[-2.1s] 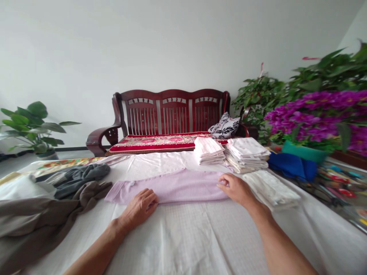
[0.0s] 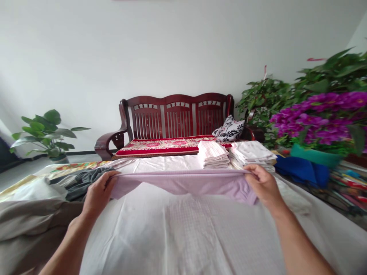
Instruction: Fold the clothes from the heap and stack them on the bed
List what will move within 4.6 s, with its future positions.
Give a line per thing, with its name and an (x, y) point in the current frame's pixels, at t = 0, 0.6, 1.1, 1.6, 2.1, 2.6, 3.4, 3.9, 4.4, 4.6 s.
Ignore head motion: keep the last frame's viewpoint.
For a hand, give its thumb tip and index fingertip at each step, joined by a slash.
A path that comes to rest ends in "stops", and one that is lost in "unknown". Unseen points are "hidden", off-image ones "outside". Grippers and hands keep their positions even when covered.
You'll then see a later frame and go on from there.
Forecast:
lilac pants: (182, 182) (183, 187) (185, 188) (189, 188) (185, 188) stops
left hand: (117, 177)/(118, 173) (136, 168)/(136, 160) (177, 192)/(180, 189) (192, 190)/(188, 178) (142, 181)/(141, 174) (156, 183)/(155, 174) (175, 187)/(173, 175) (180, 186)/(178, 177) (176, 205)/(180, 189) (155, 187)/(159, 182)
right hand: (245, 174)/(243, 169) (228, 171)/(230, 169) (231, 175)/(231, 170) (206, 188)/(207, 178) (208, 187)/(209, 177) (209, 188)/(211, 177) (213, 185)/(217, 176) (200, 188)/(200, 177) (220, 181)/(222, 174) (226, 178)/(225, 175)

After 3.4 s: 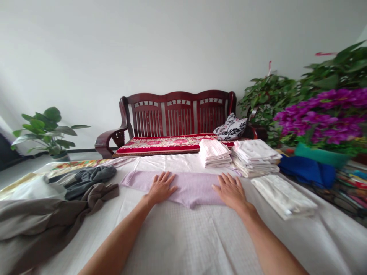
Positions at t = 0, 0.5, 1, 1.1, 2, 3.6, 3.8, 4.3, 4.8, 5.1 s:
lilac pants: (186, 188) (186, 188) (186, 188) (185, 188) (185, 188) (181, 184) stops
left hand: (176, 186)/(174, 175) (181, 186)/(178, 176) (176, 206)/(181, 189) (156, 187)/(159, 181) (135, 175)/(137, 173) (116, 197)/(125, 191) (117, 192)/(124, 188) (120, 192)/(121, 191) (141, 185)/(147, 182) (162, 188)/(162, 177)
right hand: (215, 185)/(219, 176) (202, 188)/(201, 177) (222, 181)/(224, 174) (228, 178)/(227, 175) (233, 180)/(232, 179) (239, 188)/(235, 180) (237, 185)/(232, 179) (222, 193)/(220, 196) (211, 189)/(206, 185) (201, 197)/(196, 185)

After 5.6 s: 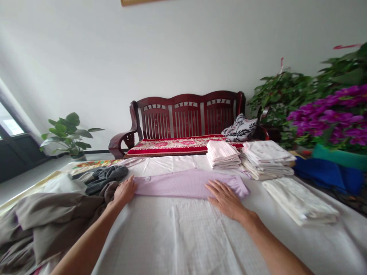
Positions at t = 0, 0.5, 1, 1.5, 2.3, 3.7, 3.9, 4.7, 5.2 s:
lilac pants: (186, 184) (186, 184) (202, 184) (209, 184) (211, 185) (210, 185) (208, 184) (190, 189) (195, 185)
left hand: (136, 183)/(135, 177) (140, 182)/(135, 183) (187, 178)/(182, 169) (207, 191)/(206, 174) (197, 190)/(197, 181) (192, 178)/(188, 181) (189, 176)/(187, 177) (174, 183)/(172, 185) (187, 173)/(184, 172)
right hand: (210, 197)/(205, 186) (211, 197)/(205, 186) (209, 181)/(203, 177) (207, 181)/(209, 171) (237, 180)/(237, 168) (235, 184)/(243, 175) (231, 181)/(237, 169) (208, 189)/(207, 179) (194, 193)/(189, 184)

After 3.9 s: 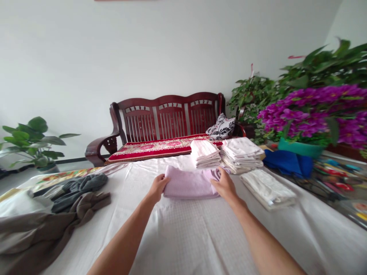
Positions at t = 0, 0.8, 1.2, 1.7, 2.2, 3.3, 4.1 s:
lilac pants: (191, 183) (173, 190) (178, 185) (185, 187) (191, 183) (192, 179) (182, 170)
left hand: (172, 177)/(170, 179) (157, 187)/(156, 188) (169, 175)/(167, 174) (190, 174)/(184, 168) (191, 183)/(191, 174) (190, 177)/(187, 171) (176, 167)/(174, 161)
right hand: (212, 178)/(217, 166) (191, 188)/(190, 178) (177, 194)/(173, 186) (192, 170)/(187, 176) (200, 178)/(195, 169) (199, 181)/(201, 168) (198, 172)/(190, 167)

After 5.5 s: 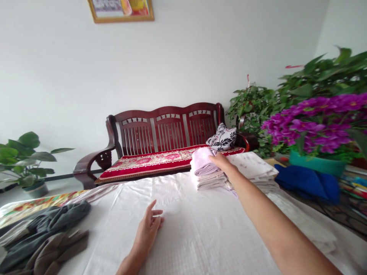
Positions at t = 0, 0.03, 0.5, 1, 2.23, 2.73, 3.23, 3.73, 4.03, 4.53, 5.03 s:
gray pants with cream cuffs: (60, 216) (60, 216) (60, 216) (60, 216) (55, 220) (56, 220) (151, 211) (165, 217) (167, 225) (169, 233) (162, 245)
left hand: (162, 214)/(156, 202) (162, 215)/(156, 202) (163, 217)/(161, 205) (162, 214)/(162, 205) (53, 232)/(45, 226) (50, 224)/(49, 223) (131, 222)/(137, 223) (154, 230)/(155, 217) (162, 215)/(161, 213) (175, 262)/(192, 254) outside/(137, 269)

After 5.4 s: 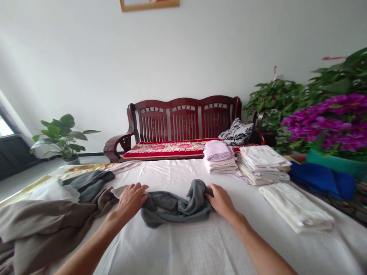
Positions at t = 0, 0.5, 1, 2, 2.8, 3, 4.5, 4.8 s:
gray pants with cream cuffs: (177, 207) (194, 196) (194, 200) (194, 203) (199, 202) (200, 200) (192, 190) (189, 189)
left hand: (147, 196)/(150, 190) (143, 202)/(144, 205) (138, 197)/(142, 189) (139, 194)/(141, 193) (136, 214)/(141, 209) (130, 214)/(134, 216) (139, 190)/(136, 189) (137, 182)/(135, 180)
right hand: (207, 193)/(207, 191) (245, 189)/(245, 186) (240, 185)/(237, 185) (238, 184)/(237, 178) unknown

